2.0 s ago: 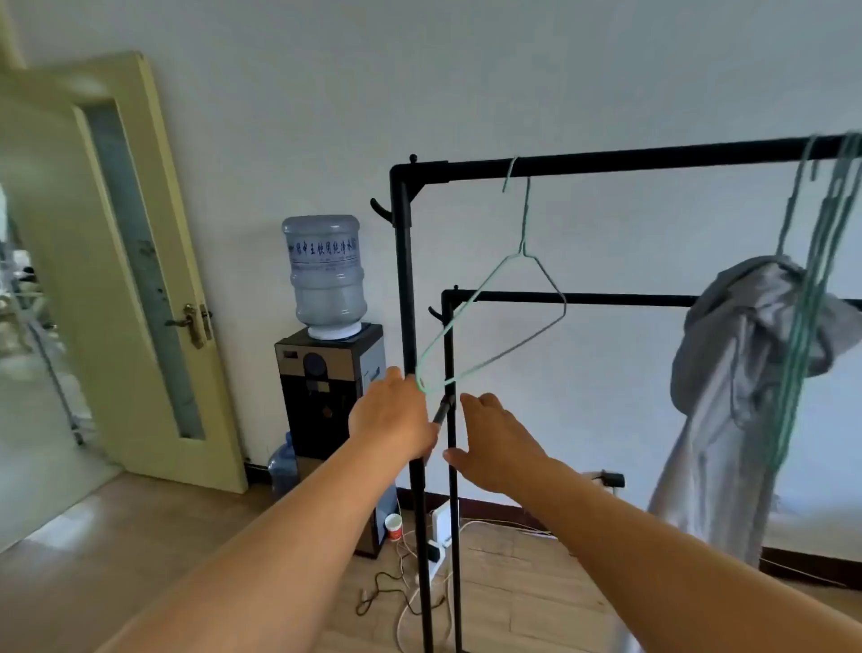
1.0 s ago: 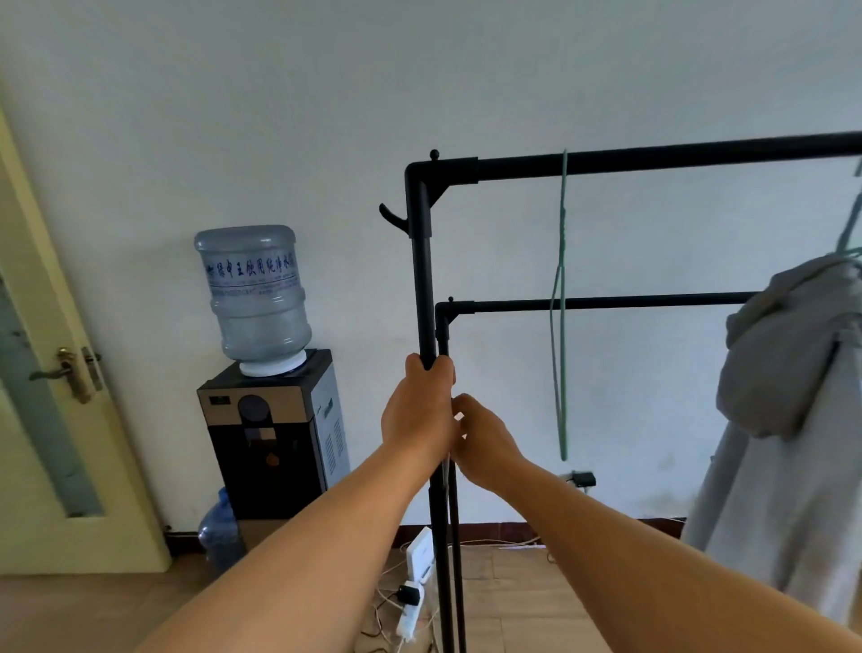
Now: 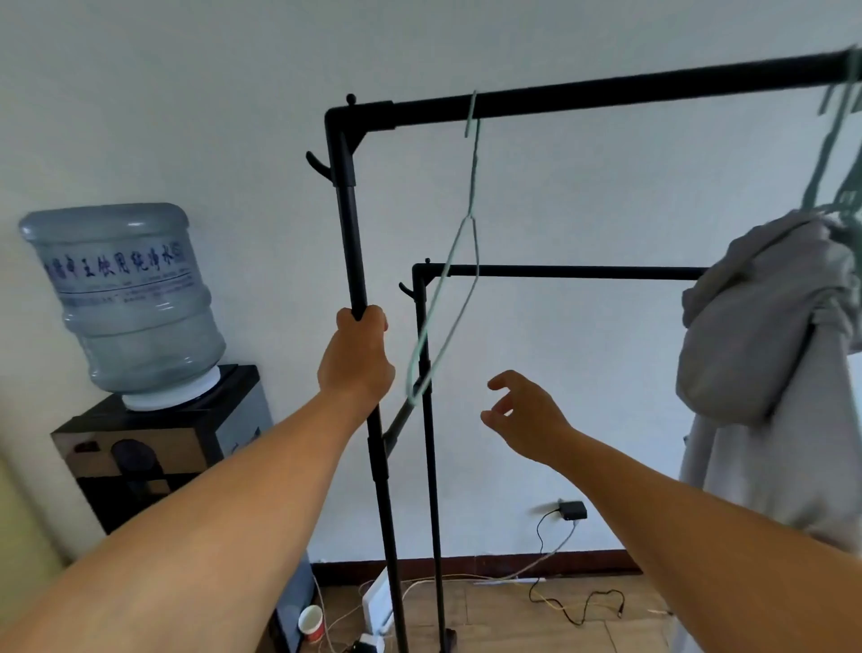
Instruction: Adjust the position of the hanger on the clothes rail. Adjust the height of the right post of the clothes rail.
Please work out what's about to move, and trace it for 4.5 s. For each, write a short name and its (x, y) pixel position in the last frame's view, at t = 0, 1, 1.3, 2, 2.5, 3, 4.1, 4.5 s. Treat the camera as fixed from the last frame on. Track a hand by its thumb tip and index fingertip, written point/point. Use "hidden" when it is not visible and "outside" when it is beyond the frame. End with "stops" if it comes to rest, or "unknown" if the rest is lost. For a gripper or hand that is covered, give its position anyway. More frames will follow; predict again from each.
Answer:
black clothes rack: (606, 272) (547, 237) (544, 240) outside outside outside outside outside
left hand: (367, 360)/(377, 331) (413, 297)/(417, 278) (408, 304)/(406, 287) (509, 352)/(503, 336) (834, 417)/(832, 429) outside outside outside
right hand: (484, 411)/(488, 385) (512, 331)/(516, 317) (513, 325)/(515, 312) (570, 377)/(571, 357) (792, 490)/(776, 479) outside outside outside

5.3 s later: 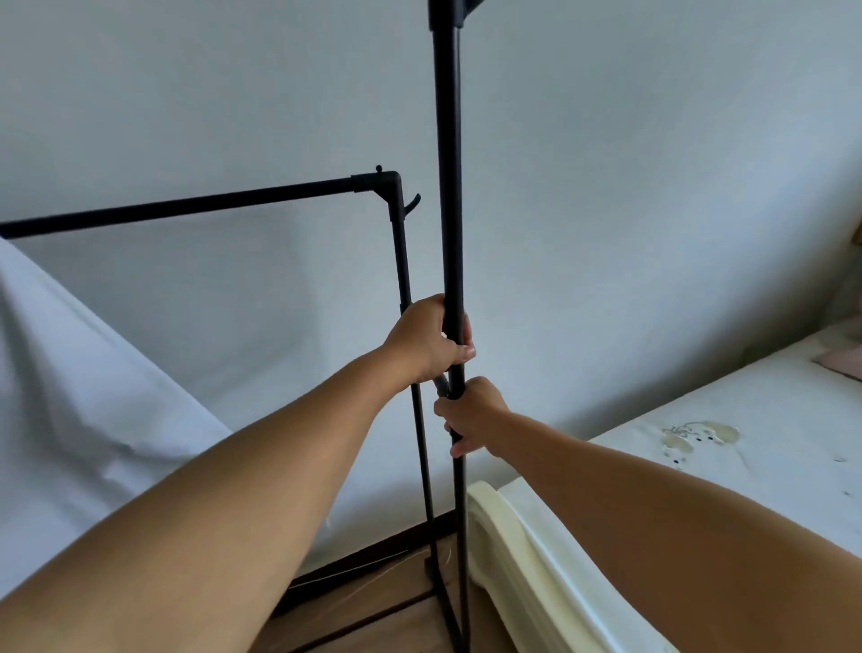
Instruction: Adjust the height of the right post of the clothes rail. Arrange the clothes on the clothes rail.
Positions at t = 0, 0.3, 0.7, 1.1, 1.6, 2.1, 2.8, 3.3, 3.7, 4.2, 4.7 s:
black clothes rack: (453, 276) (424, 261) (428, 256) (445, 262) (451, 273) (447, 275) (439, 269) (451, 272) (449, 280) outside outside
left hand: (471, 352)/(468, 339) (437, 322)/(436, 309) (436, 314)/(435, 303) (445, 321)/(443, 312) (453, 327)/(450, 317) (453, 324)/(450, 315) (458, 324)/(449, 311) (440, 321)/(430, 290) (437, 330)/(430, 288) (335, 331)/(320, 296) outside
right hand: (438, 405)/(443, 411) (416, 376)/(418, 383) (416, 368)/(418, 374) (423, 376)/(424, 382) (431, 375)/(431, 385) (432, 369)/(434, 379) (431, 370)/(447, 372) (438, 369)/(441, 373) (436, 368)/(453, 373) (298, 400)/(304, 408) outside

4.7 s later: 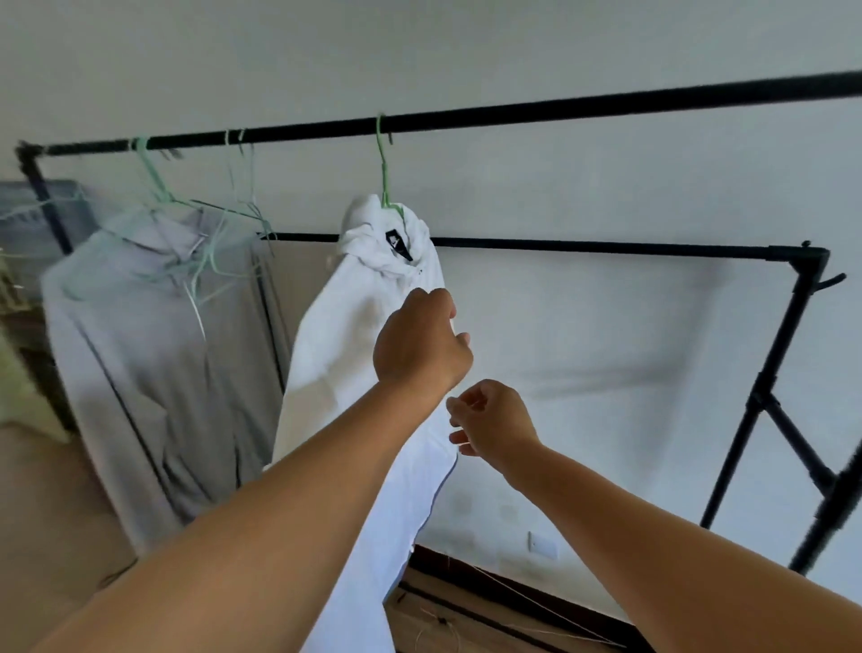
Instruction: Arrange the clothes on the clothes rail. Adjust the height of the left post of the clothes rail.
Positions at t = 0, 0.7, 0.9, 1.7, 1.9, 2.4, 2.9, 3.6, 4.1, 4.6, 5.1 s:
black clothes rack: (458, 242) (458, 242) (458, 242) (458, 242) (458, 242) (458, 242) (458, 242) (458, 242) (458, 242) (458, 242) (167, 228)
white hoodie on green hanger: (357, 390) (385, 420) (402, 411) (507, 442) (493, 406) stops
gray hoodie on hanger: (162, 370) (162, 370) (162, 370) (162, 370) (162, 370) (162, 370) (181, 360) (238, 395) (244, 367) stops
bunch of green wire hangers: (155, 236) (155, 236) (155, 236) (155, 236) (155, 236) (155, 236) (159, 227) (186, 232) (195, 257) stops
pair of green wire hangers: (232, 242) (232, 242) (232, 242) (232, 242) (232, 242) (237, 242) (249, 240) (257, 249) stops
left hand: (466, 328)/(451, 310) (361, 288)/(363, 310) (383, 286)/(392, 301) (347, 322)/(350, 330) (262, 337)/(259, 342) (146, 305)/(135, 301) (113, 269)/(121, 271) (138, 272)/(144, 273) (59, 286)/(58, 297) (70, 291)/(58, 290) (107, 299)/(108, 288)
right hand: (452, 398)/(458, 409) (365, 286)/(356, 311) (390, 289)/(387, 309) (326, 275)/(335, 259) (242, 312)/(245, 309) (159, 320)/(175, 316) (115, 295)/(157, 284) (99, 292)/(125, 293) (42, 311)/(51, 307) (63, 307)/(77, 299) (95, 326)/(117, 312)

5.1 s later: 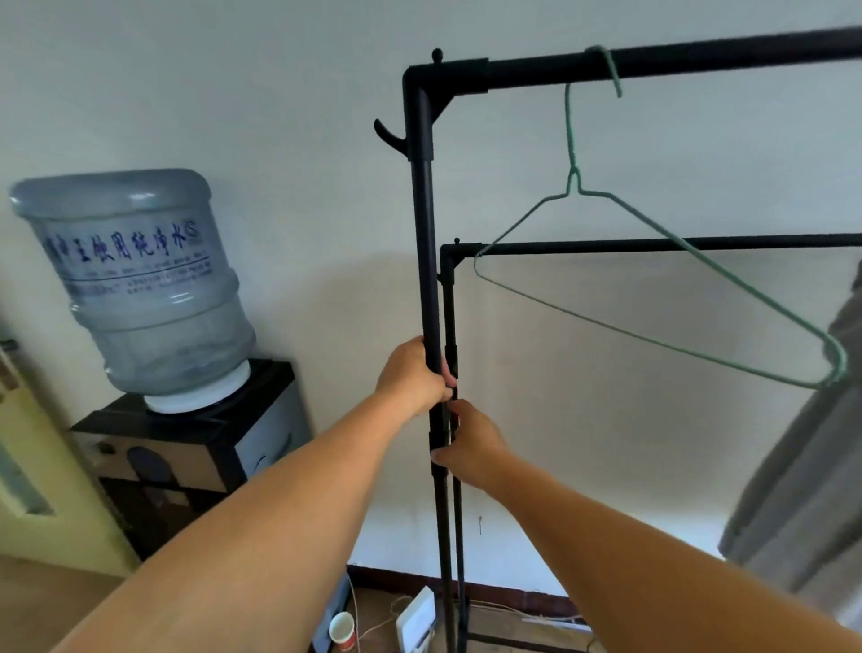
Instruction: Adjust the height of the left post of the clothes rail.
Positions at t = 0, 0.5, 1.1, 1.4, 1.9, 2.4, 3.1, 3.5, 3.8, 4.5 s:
black clothes rack: (633, 245) (626, 241) (737, 245) outside outside outside outside outside outside outside
left hand: (445, 394)/(447, 371) (443, 374)/(444, 361) (447, 422)/(410, 406) (577, 461)/(554, 464) outside unknown
right hand: (436, 452)/(442, 413) (431, 420)/(435, 414) (461, 460)/(475, 446) (596, 505)/(604, 497) unknown

